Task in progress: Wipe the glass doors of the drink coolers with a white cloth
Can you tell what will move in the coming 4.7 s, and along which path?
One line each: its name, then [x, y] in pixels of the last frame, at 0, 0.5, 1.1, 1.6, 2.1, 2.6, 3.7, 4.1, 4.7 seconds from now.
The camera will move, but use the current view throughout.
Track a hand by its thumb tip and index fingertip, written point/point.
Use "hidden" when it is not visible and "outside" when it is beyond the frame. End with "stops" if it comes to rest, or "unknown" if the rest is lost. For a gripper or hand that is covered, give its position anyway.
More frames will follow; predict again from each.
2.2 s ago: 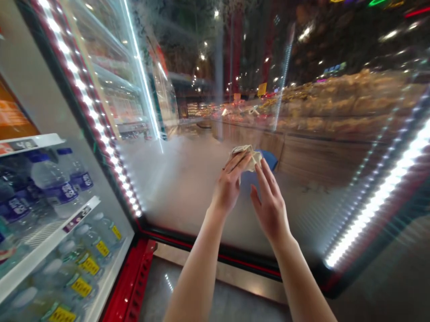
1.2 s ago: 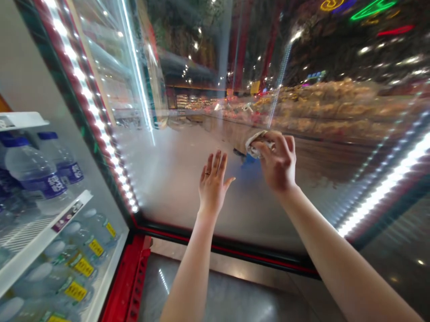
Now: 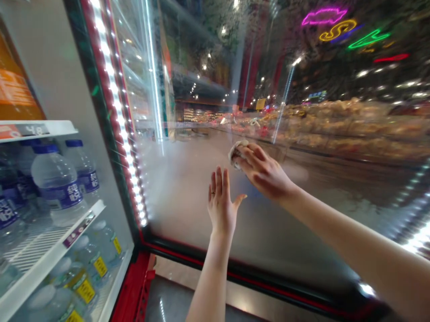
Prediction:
white cloth: [239, 154] [228, 150] [216, 154] [200, 150] [188, 151] [178, 150] [165, 151] [152, 145] [146, 148]
left hand: [239, 193]/[224, 167] [228, 191]/[207, 172] [227, 197]/[211, 173] [221, 194]/[201, 170] [225, 197]/[208, 171] [226, 200]/[215, 174] [216, 198]/[192, 173] [211, 197]/[183, 174] [214, 197]/[179, 182]
right hand: [244, 162]/[230, 158] [234, 155]/[220, 152] [221, 158]/[208, 156] [205, 154]/[192, 152] [192, 154]/[184, 153] [183, 152]/[176, 153] [167, 153]/[164, 156] [152, 148]/[152, 152] [144, 150]/[143, 153]

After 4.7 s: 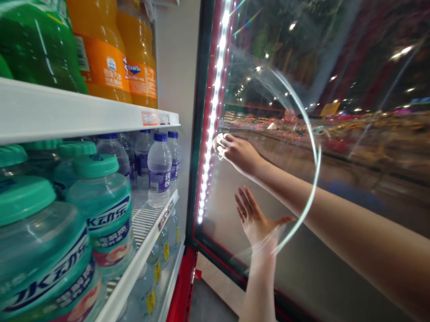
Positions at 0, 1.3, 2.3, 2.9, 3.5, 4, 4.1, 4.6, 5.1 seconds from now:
white cloth: [221, 146] [228, 171] [279, 179] [309, 175] [368, 209] [411, 240] outside outside outside
left hand: [285, 217]/[243, 188] [276, 216]/[241, 191] [273, 212]/[240, 190] [288, 226]/[275, 194] [287, 226]/[280, 194] [317, 244]/[331, 212] [315, 243]/[330, 212] [316, 240]/[329, 212] [337, 256]/[374, 234]
right hand: [221, 148]/[216, 150] [229, 173]/[222, 175] [280, 186]/[263, 180] [317, 189]/[294, 176] [367, 221]/[348, 201] [412, 255]/[399, 223] [429, 261]/[421, 226] [402, 254]/[428, 235] [429, 258]/outside

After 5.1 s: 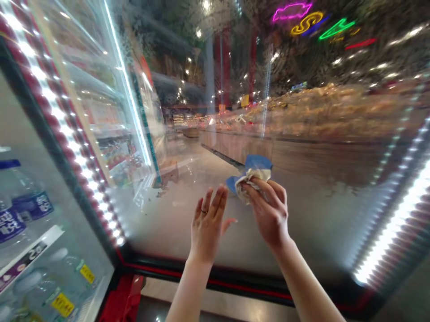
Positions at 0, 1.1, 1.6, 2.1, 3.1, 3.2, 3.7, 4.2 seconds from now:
white cloth: [251, 184] [293, 172] [322, 180] [334, 181] [358, 195] [345, 205] [327, 212] [316, 209]
left hand: [227, 214]/[225, 190] [245, 216]/[248, 191] [268, 235]/[281, 211] [263, 228]/[280, 207] [261, 224]/[278, 205] [261, 225]/[278, 205] [263, 228]/[279, 205] [266, 229]/[280, 206]
right hand: [249, 192]/[239, 181] [293, 180]/[284, 173] [322, 187]/[312, 179] [336, 189]/[323, 179] [357, 204]/[342, 197] [348, 207]/[335, 203] [329, 218]/[315, 211] [320, 216]/[306, 210]

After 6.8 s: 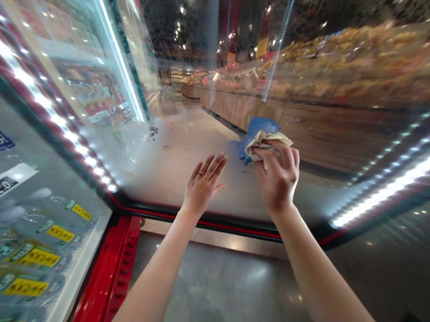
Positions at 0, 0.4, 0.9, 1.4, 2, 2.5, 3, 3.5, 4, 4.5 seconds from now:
white cloth: [265, 145] [245, 147] [232, 141] [234, 133] [226, 145] [219, 141] [197, 146] [172, 138] [198, 146] [173, 119]
left hand: [219, 184]/[225, 158] [216, 182]/[214, 155] [203, 179]/[191, 154] [205, 181]/[197, 153] [213, 162]/[220, 142] [212, 151]/[220, 145] [200, 151]/[205, 145] [165, 145]/[167, 136] [192, 161]/[194, 144] [174, 143]/[177, 124]
right hand: [255, 159]/[244, 153] [244, 158]/[232, 153] [230, 155]/[217, 150] [228, 148]/[215, 144] [228, 154]/[232, 130] [235, 171]/[244, 150] [227, 168]/[241, 145] [215, 169]/[219, 146] [214, 169]/[218, 148] [219, 172]/[210, 148]

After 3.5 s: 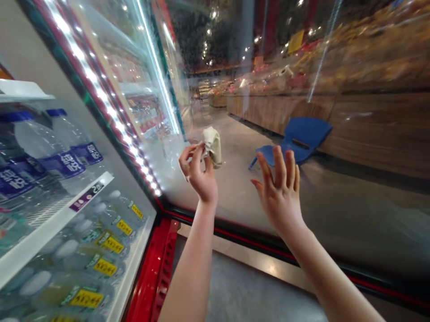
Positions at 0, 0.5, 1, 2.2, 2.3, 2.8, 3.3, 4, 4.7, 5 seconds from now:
white cloth: [211, 148] [237, 155] [213, 131] [197, 145] [193, 131] [170, 129] [161, 141] [144, 151] [165, 157] [153, 156]
left hand: [205, 155]/[207, 146] [230, 169]/[235, 153] [214, 153]/[217, 135] [196, 163]/[197, 143] [193, 155]/[193, 133] [175, 153]/[173, 131] [163, 164]/[166, 142] [153, 165]/[148, 145] [168, 173]/[167, 153] [167, 170]/[159, 151]
right hand: [254, 178]/[261, 154] [254, 178]/[260, 156] [260, 182]/[251, 157] [238, 179]/[244, 156] [237, 179]/[244, 156] [231, 185]/[222, 166] [232, 184]/[222, 166] [228, 186]/[221, 166] stops

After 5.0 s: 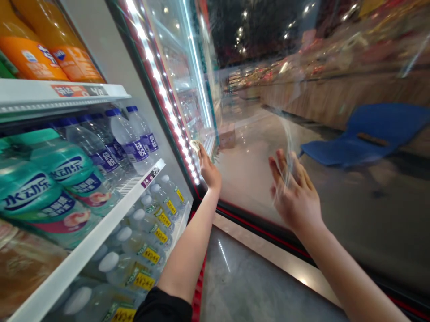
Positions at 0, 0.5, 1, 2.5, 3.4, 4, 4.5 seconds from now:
white cloth: [196, 147] [198, 143] [212, 140] [264, 160] [290, 148] [338, 186] [356, 191]
left hand: [208, 161]/[202, 142] [211, 158]/[205, 139] [224, 157]/[218, 137] [263, 177]/[272, 159] [286, 174]/[309, 148] [311, 196]/[353, 189] [334, 207]/[372, 197]
right hand: [276, 182]/[275, 159] [294, 202]/[286, 183] [331, 218]/[338, 193] [390, 234]/[401, 212] [419, 258]/outside [424, 254]/outside outside

